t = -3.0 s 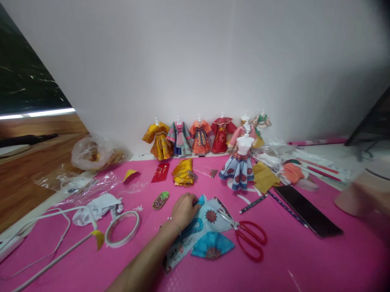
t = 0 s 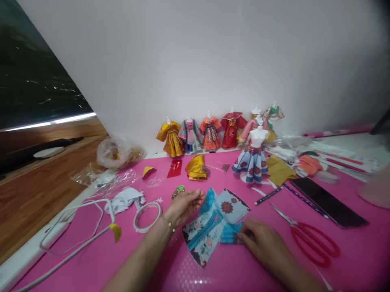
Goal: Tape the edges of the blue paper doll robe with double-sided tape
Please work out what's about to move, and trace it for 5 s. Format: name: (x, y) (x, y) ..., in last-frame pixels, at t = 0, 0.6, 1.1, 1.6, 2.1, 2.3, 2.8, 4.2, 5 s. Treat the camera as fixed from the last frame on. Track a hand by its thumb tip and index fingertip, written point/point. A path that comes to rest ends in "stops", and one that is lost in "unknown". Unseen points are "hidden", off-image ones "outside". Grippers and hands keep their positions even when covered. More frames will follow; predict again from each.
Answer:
blue floral doll robe: (212, 223) (212, 225) (213, 225) (214, 226) (219, 227) (221, 228) (234, 220) (232, 252) (239, 253)
right hand: (241, 233)/(243, 240) (240, 234)/(243, 242) (241, 234)/(244, 244) (242, 236)/(246, 245) (249, 235)/(244, 240) (253, 234)/(249, 239) (265, 222)/(260, 221) (244, 228)/(241, 220) (248, 228)/(253, 240)

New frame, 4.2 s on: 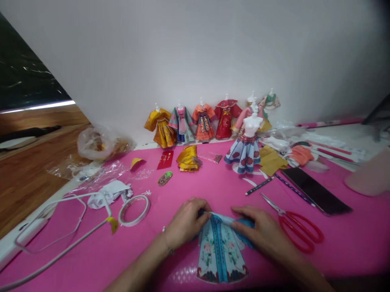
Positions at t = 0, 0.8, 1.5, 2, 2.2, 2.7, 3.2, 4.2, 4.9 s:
blue floral doll robe: (219, 243) (225, 247) (226, 239) (227, 262) (220, 251) (216, 239) (215, 237) (218, 235) (218, 235)
left hand: (210, 215)/(211, 217) (220, 227)/(213, 230) (220, 216)/(211, 223) (215, 228)/(210, 237) (210, 218)/(206, 225) (202, 211)/(201, 212) (213, 283)/(216, 271) (217, 249)/(212, 220) (209, 235)/(214, 219)
right hand: (233, 220)/(230, 212) (236, 221)/(241, 232) (241, 223)/(245, 234) (242, 227)/(236, 224) (239, 217)/(233, 211) (241, 212)/(237, 209) (259, 278)/(235, 269) (240, 267)/(218, 249) (241, 277)/(217, 262)

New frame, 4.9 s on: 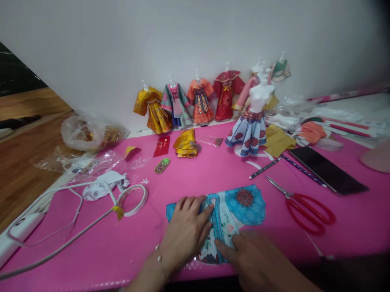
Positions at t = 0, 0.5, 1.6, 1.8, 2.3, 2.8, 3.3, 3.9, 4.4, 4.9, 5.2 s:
left hand: (210, 221)/(215, 205) (210, 229)/(217, 215) (215, 219)/(222, 208) (214, 221)/(223, 210) (210, 229)/(221, 217) (222, 259)/(227, 240) (220, 264)/(226, 246) (214, 220)/(221, 209) (209, 209)/(217, 199) (204, 227)/(217, 218) (202, 222)/(215, 211)
right hand: (244, 261)/(219, 248) (244, 262)/(220, 251) (240, 259)/(221, 251) (239, 259)/(221, 251) (245, 257)/(220, 242) (243, 241)/(219, 223) (245, 244)/(221, 226) (251, 252)/(226, 239) (253, 254)/(225, 238) (244, 257)/(218, 241) (241, 256)/(216, 240)

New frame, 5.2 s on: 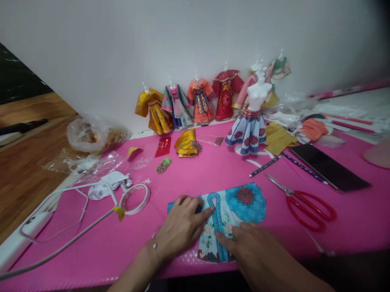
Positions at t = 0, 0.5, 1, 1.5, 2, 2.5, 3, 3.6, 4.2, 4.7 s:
blue floral doll robe: (218, 222) (218, 222) (218, 220) (218, 221) (218, 222) (217, 221) (218, 223) (216, 217) (228, 233) (221, 218)
left hand: (203, 220)/(216, 209) (202, 209)/(212, 198) (214, 252)/(224, 233) (222, 272)/(229, 247) (222, 264)/(229, 238) (219, 253)/(223, 236) (195, 204)/(198, 198) (191, 201)/(192, 207) (191, 209)/(197, 219) (198, 232)/(201, 237)
right hand: (241, 252)/(217, 237) (242, 252)/(217, 237) (247, 238)/(221, 222) (242, 231)/(218, 215) (242, 232)/(219, 215) (242, 232)/(218, 215) (245, 192)/(240, 183) (251, 191)/(245, 195) (268, 188)/(271, 208) (256, 220)/(255, 226)

